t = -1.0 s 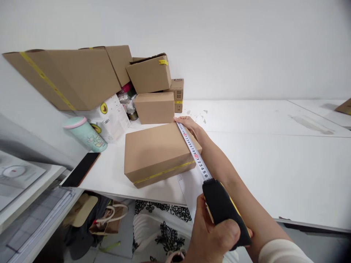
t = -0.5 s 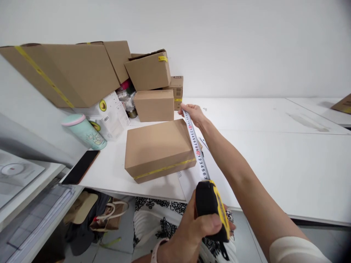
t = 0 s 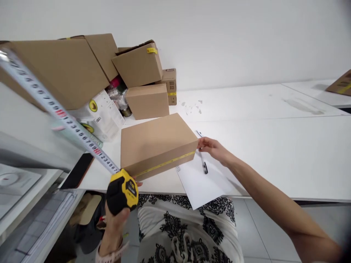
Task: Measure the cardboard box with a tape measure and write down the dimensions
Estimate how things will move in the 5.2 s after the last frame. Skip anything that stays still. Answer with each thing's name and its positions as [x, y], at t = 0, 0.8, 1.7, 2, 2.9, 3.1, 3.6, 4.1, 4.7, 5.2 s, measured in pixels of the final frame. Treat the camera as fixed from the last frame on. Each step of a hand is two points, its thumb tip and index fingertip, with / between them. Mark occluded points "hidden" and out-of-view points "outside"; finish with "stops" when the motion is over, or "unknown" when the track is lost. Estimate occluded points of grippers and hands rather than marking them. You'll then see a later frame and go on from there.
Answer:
yellow and black tape measure: [122, 192] [146, 170] [185, 171] [196, 174] [177, 174] [181, 177] [154, 116] [157, 114] [153, 113] [153, 113]
cardboard box with yellow tape stripe: [158, 145] [162, 127] [158, 129] stops
black and clear pen: [203, 164] [203, 164] [203, 164] [203, 164] [203, 164] [203, 164] [203, 164] [204, 155] [236, 162] [238, 176]
white paper pad with blue edge: [203, 175] [203, 175] [203, 175] [203, 175] [203, 175] [203, 175] [203, 175] [203, 175] [199, 165] [203, 164]
left hand: [125, 190]/[129, 175] [139, 167]/[155, 155] [184, 152]/[194, 161] [194, 158]/[205, 166] [183, 192]/[177, 156] [184, 194]/[180, 156] [159, 132]/[155, 102] [160, 124]/[161, 106] [188, 192]/[171, 165] [186, 174]/[178, 151]
right hand: [199, 150]/[196, 145] [185, 114]/[186, 107] [169, 104]/[169, 105] unknown

